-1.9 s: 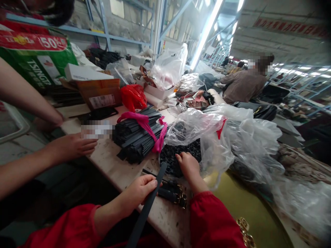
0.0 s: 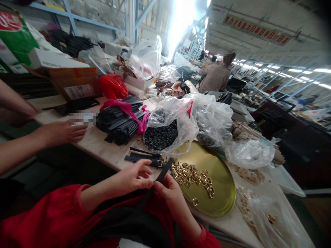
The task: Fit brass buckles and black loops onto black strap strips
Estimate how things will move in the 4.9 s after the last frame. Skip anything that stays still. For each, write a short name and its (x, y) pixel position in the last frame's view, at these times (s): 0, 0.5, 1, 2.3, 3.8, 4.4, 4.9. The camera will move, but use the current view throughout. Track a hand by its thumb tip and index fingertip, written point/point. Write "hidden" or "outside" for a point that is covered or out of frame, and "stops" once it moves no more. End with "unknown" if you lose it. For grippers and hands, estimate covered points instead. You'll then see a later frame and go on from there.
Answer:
black strap strip: (154, 186) (154, 174) (156, 170) (153, 187) (151, 187) (146, 154) (148, 158)
brass buckle: hidden hidden hidden (162, 181) (147, 186) hidden hidden
left hand: (153, 182)/(155, 169) (158, 175)/(157, 179) (159, 172)/(157, 177) (154, 189)/(152, 197) (152, 190)/(144, 197) (150, 155)/(147, 160) (153, 156)/(150, 163)
right hand: (152, 183)/(153, 183) (167, 169)/(164, 174) (177, 162)/(180, 164) (165, 181)/(165, 178) (151, 187)/(151, 190) (164, 143)/(163, 144) (158, 153)/(157, 154)

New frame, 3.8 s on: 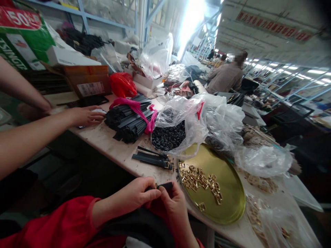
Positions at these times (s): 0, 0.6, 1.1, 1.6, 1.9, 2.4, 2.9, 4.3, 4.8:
black strap strip: (160, 187) (154, 153) (157, 157) (156, 179) (158, 189) (156, 189) (157, 185) hidden hidden
small black loop: hidden hidden (164, 153) (162, 177) hidden hidden hidden hidden hidden
left hand: (161, 191)/(153, 197) (158, 155)/(155, 159) (162, 156)/(159, 163) (158, 184)/(164, 177) (158, 188)/(156, 183) (159, 189)/(155, 191) (160, 185)/(159, 187) (139, 124)/(136, 122) (135, 123)/(132, 123)
right hand: (160, 187)/(160, 190) (172, 143)/(171, 143) (167, 153)/(166, 154) (165, 179)/(163, 178) (165, 187)/(160, 184) (160, 191)/(161, 194) (160, 184)/(160, 185) (160, 165)/(160, 157) (155, 172)/(152, 164)

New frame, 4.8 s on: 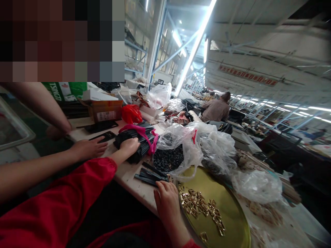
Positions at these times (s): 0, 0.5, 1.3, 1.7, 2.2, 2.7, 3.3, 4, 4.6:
black strap strip: hidden (147, 201) (158, 172) (160, 182) (156, 194) (159, 197) (166, 193) (164, 192) (159, 198)
brass buckle: hidden hidden hidden hidden hidden hidden hidden (173, 193) (164, 204)
small black loop: hidden hidden (169, 166) (169, 177) (167, 188) (165, 194) hidden hidden hidden
left hand: (142, 144)/(140, 145) (158, 187)/(157, 192) (159, 171)/(160, 176) (159, 185)/(156, 192) (157, 197)/(158, 202) (158, 198)/(153, 207) (166, 194)/(167, 196) (170, 196)/(168, 199) (166, 202)/(165, 208)
right hand: (158, 190)/(155, 183) (160, 174)/(158, 181) (170, 164)/(171, 168) (171, 177)/(170, 178) (169, 188)/(169, 188) (167, 194)/(166, 190) (169, 195)/(172, 186) (175, 193)/(173, 193) (165, 208)/(166, 203)

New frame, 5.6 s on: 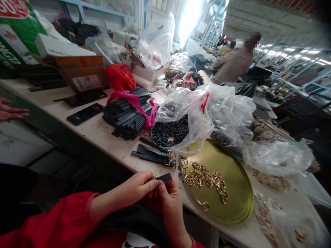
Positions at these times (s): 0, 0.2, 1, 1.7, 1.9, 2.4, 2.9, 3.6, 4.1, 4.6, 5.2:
black strap strip: (161, 178) (159, 180) (155, 190) (153, 150) (153, 151) (157, 157) (155, 174) (157, 175) (156, 174) (158, 198) (151, 202)
brass buckle: (156, 178) (153, 180) (150, 190) hidden hidden hidden hidden hidden (151, 174) (152, 192) (161, 200)
small black loop: hidden hidden hidden hidden hidden (164, 151) (159, 170) (159, 174) (158, 174) hidden hidden
left hand: (158, 183)/(154, 191) (157, 184)/(152, 192) (155, 200)/(147, 203) (155, 152)/(154, 156) (155, 152)/(153, 157) (156, 156)/(153, 165) (154, 176)/(152, 184) (156, 176)/(156, 177) (151, 175)/(155, 168) (151, 195)/(157, 184) (155, 202)/(154, 199)
right hand: (161, 181)/(161, 186) (162, 179)/(160, 184) (156, 190)/(156, 191) (170, 140)/(170, 143) (170, 140)/(169, 142) (167, 150)/(166, 145) (162, 172)/(161, 170) (162, 174)/(160, 174) (161, 174)/(161, 176) (160, 192)/(154, 189) (157, 205)/(159, 205)

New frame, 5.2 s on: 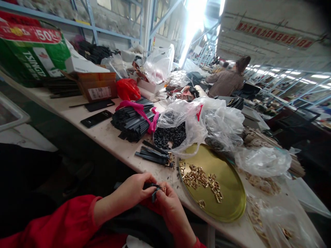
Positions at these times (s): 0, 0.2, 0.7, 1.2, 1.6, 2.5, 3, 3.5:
black strap strip: (154, 189) (159, 183) (159, 181) (158, 176) (159, 174) (156, 156) hidden hidden
bunch of buckled black straps: (155, 155) (155, 155) (155, 155) (155, 155) (155, 155) (156, 155) (159, 158) (158, 162)
brass buckle: (162, 187) (172, 181) (168, 182) (168, 177) (167, 176) hidden hidden hidden
left hand: (158, 188)/(156, 187) (161, 186)/(160, 185) (160, 181)/(161, 182) (159, 176)/(160, 177) (158, 173)/(152, 183) (152, 162)/(156, 148) (153, 162)/(156, 150) (150, 163)/(155, 159)
right hand: (159, 189)/(161, 192) (165, 179)/(167, 183) (161, 181)/(160, 183) (162, 174)/(158, 177) (162, 173)/(157, 170) (166, 156)/(167, 159) (179, 196)/(176, 188) (172, 173)/(169, 165)

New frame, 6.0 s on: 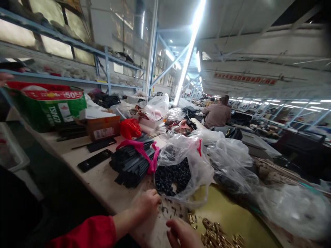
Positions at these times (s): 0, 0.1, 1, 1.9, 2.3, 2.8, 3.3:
black strap strip: hidden hidden hidden outside (146, 227) (147, 212) (144, 225)
left hand: (158, 200)/(159, 203) (163, 192)/(165, 192) (137, 158)/(136, 157) outside (152, 220)/(151, 225) (153, 206)/(156, 203) (153, 217)/(155, 221)
right hand: (170, 233)/(164, 229) (166, 216)/(161, 215) (141, 191)/(136, 190) (151, 242)/(144, 236) (186, 182)/(183, 179) (174, 181)/(173, 180) (170, 195)/(171, 196)

